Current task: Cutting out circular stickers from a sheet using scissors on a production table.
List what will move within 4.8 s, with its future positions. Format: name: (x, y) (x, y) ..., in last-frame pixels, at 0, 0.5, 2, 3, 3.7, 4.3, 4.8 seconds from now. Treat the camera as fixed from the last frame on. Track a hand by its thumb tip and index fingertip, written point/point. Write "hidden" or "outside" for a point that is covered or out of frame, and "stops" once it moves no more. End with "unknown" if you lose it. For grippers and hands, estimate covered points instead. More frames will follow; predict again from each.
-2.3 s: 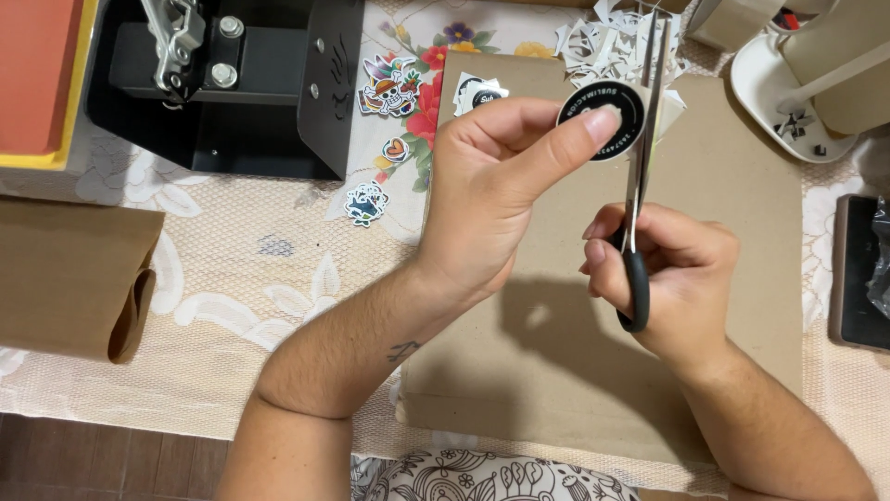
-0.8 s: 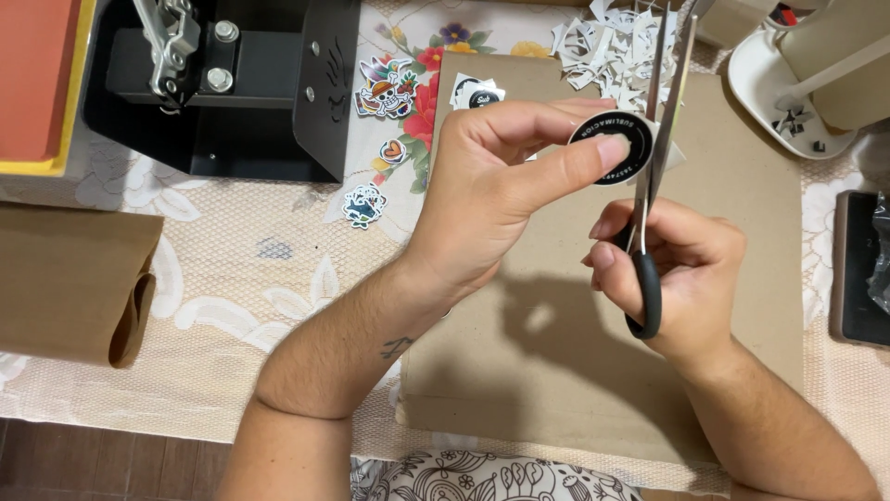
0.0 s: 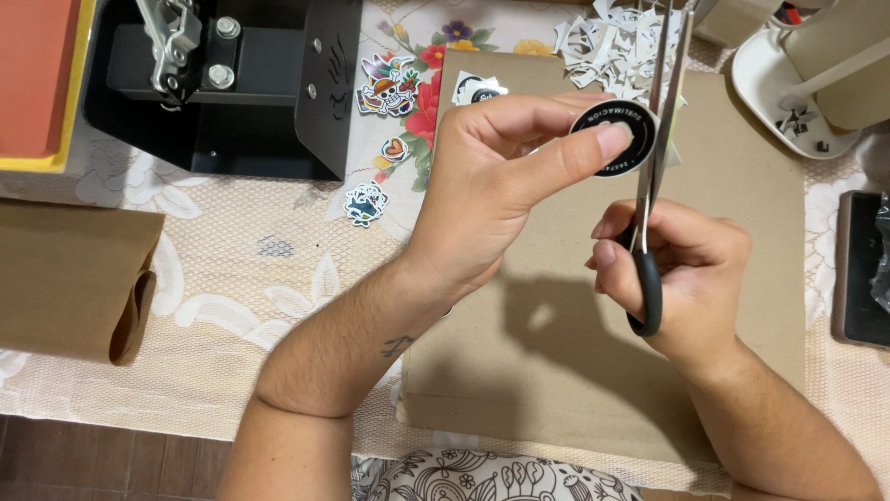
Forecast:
black-handled scissors: (645, 209) (641, 208) (639, 213) (641, 208) (632, 196) (652, 102) (653, 99)
round black sticker: (612, 138) (605, 130) (610, 144) (608, 138) (599, 123) (634, 42) (636, 44)
left hand: (615, 140)/(621, 127) (607, 130)/(611, 115) (617, 138)/(611, 138) (615, 135)/(614, 121) (604, 119)/(605, 119) (644, 34)/(631, 41) (648, 38)/(636, 37)
right hand: (595, 242)/(604, 241) (594, 243)/(602, 247) (587, 247)/(596, 236) (593, 242)/(601, 241) (588, 233)/(596, 234) (625, 144)/(620, 149) (626, 136)/(622, 143)

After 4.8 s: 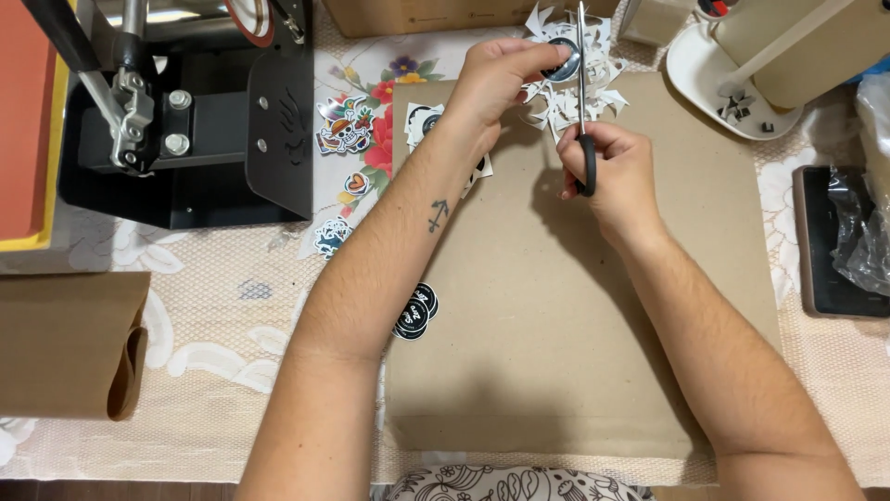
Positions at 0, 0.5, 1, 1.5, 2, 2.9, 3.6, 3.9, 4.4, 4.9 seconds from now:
black-handled scissors: (581, 109) (581, 110) (567, 108) (508, 279) (497, 308) (523, 264) (525, 266) (523, 266) (531, 267) (583, 246)
round black sticker: (559, 60) (558, 56) (440, 277) (406, 311) stops
round black sticker on white square backing: hidden hidden (451, 175) (451, 175) (451, 175) (451, 175) (438, 166) (436, 161) (438, 162) (538, 268)
left hand: (568, 53)/(559, 53) (567, 49)/(555, 54) (439, 286)/(437, 271) (442, 297)/(431, 262) (501, 302)/(505, 294) (453, 196)/(448, 159) (443, 179)/(432, 153) (434, 158)/(434, 127) (437, 160)/(412, 109) (533, 279)/(522, 254)
right hand: (563, 145)/(561, 152) (563, 145)/(561, 153) (551, 130)/(567, 135) (501, 323)/(507, 292) (515, 378)/(498, 317) (516, 312)/(509, 265) (518, 315)/(506, 272) (518, 315)/(509, 276) (522, 308)/(519, 276) (541, 273)/(557, 255)

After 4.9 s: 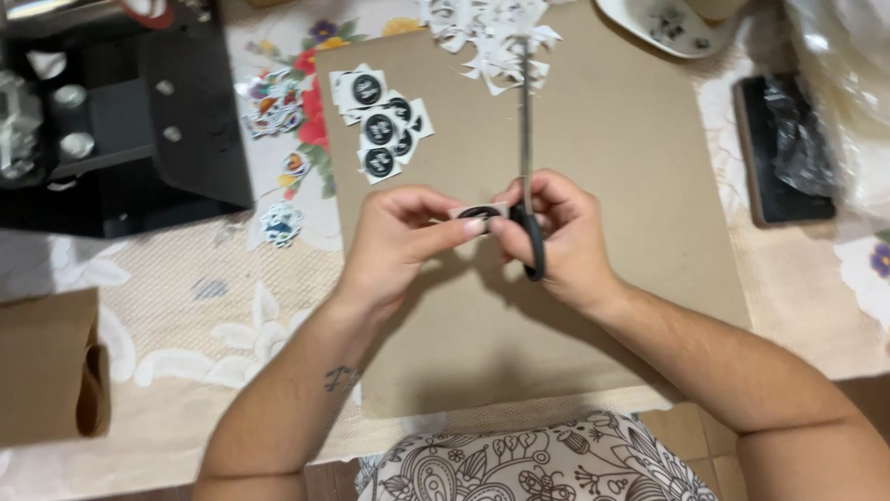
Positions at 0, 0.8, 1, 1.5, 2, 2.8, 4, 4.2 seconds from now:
black-handled scissors: (527, 188) (563, 166) (557, 161) (546, 195) (532, 216) stops
round black sticker on white square backing: (481, 216) (470, 211) (463, 186) (451, 150) (448, 167) (444, 164) (429, 156) (429, 154)
left hand: (480, 229)/(468, 206) (491, 210)/(484, 195) (496, 190)/(487, 177) (476, 160)/(473, 178) (479, 171)/(468, 213) (479, 170)/(465, 216) (464, 162)/(466, 199) (464, 159)/(466, 196)
right hand: (489, 222)/(504, 202) (513, 195)/(539, 184) (507, 201)/(532, 189) (499, 257)/(510, 230) (486, 255)/(507, 249) (482, 255)/(509, 254) (490, 248)/(515, 259) (490, 247)/(518, 259)

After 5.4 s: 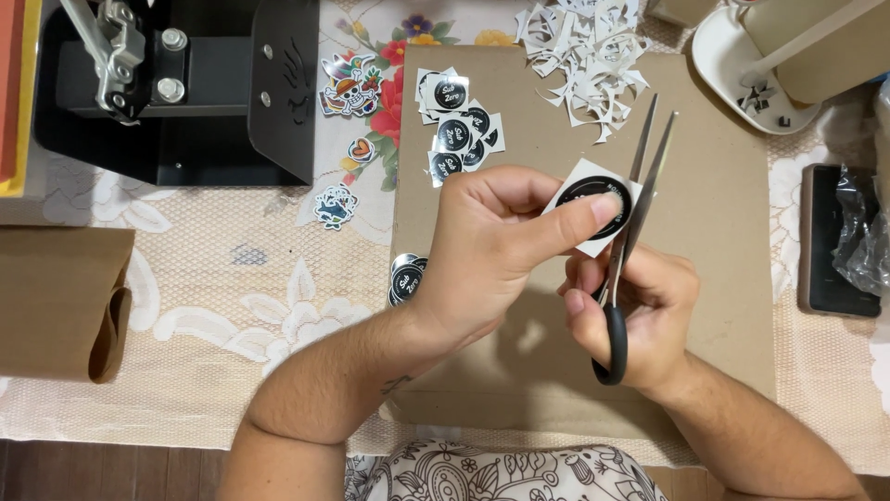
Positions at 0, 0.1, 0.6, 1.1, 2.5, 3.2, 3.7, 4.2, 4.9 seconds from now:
round black sticker on white square backing: (592, 207) (591, 210) (588, 209) (590, 206) (579, 191) (583, 197) (581, 195) (577, 190) (567, 182)
left hand: (614, 203)/(601, 250) (612, 205)/(597, 250) (609, 207)/(592, 250) (610, 201)/(599, 226) (592, 189)/(590, 194) (598, 193)/(582, 221) (595, 190)/(579, 212) (589, 190)/(584, 197) (579, 180)/(584, 178)

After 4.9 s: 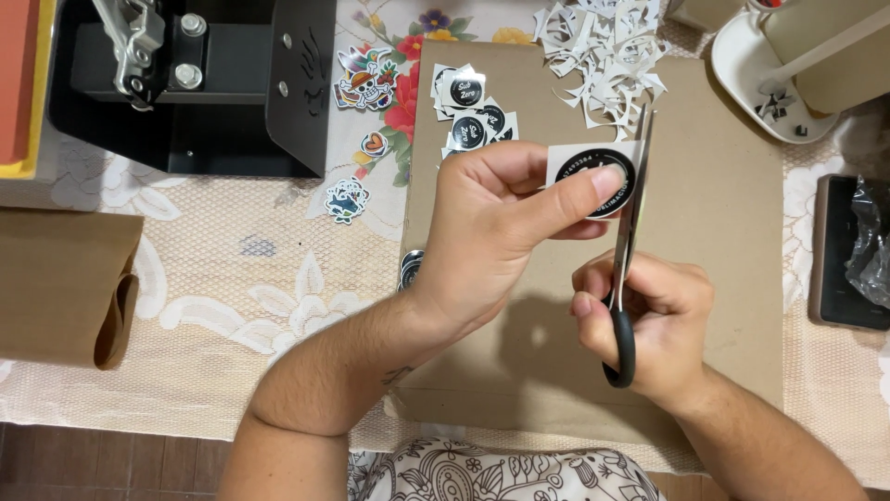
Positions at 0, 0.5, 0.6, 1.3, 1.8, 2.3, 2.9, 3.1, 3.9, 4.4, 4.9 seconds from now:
black-handled scissors: (622, 262) (619, 261) (618, 265) (633, 269) (638, 271) (607, 299) (639, 275) (639, 276) (635, 273) stops
round black sticker on white square backing: (594, 182) (589, 174) (589, 178) (608, 209) (544, 138) (559, 152) (614, 223) (616, 229) (612, 225) (609, 220) (607, 212)
left hand: (607, 180)/(611, 179) (607, 174)/(606, 168) (609, 174)/(603, 176) (627, 206)/(617, 223) (557, 136)/(559, 115) (572, 152)/(571, 141) (634, 219)/(614, 245) (646, 229)/(619, 273) (639, 226)/(617, 260) (632, 221)/(621, 234) (626, 211)/(615, 220)
right hand: (577, 294)/(593, 306) (575, 295)/(591, 307) (574, 297)/(593, 310) (584, 301)/(601, 308) (583, 307)/(590, 309) (564, 342)/(583, 340) (586, 307)/(611, 321) (586, 307)/(606, 315) (586, 298)/(613, 316) (587, 301)/(608, 314) (587, 299)/(604, 312)

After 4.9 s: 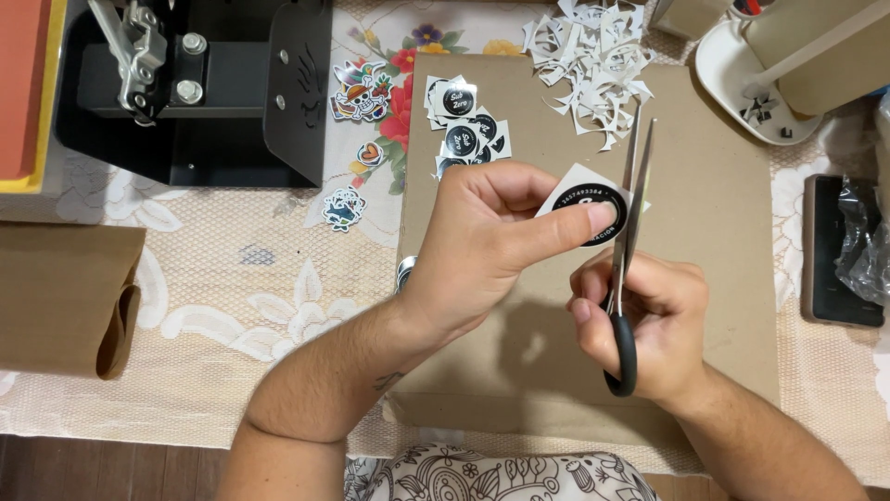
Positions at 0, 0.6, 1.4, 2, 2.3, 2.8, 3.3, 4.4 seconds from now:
left hand: (605, 212)/(596, 221) (608, 231)/(601, 248) (607, 226)/(592, 251) (603, 215)/(596, 224) (603, 214)/(596, 221) (601, 207)/(591, 210) (596, 202)/(587, 206) (595, 205)/(577, 214)

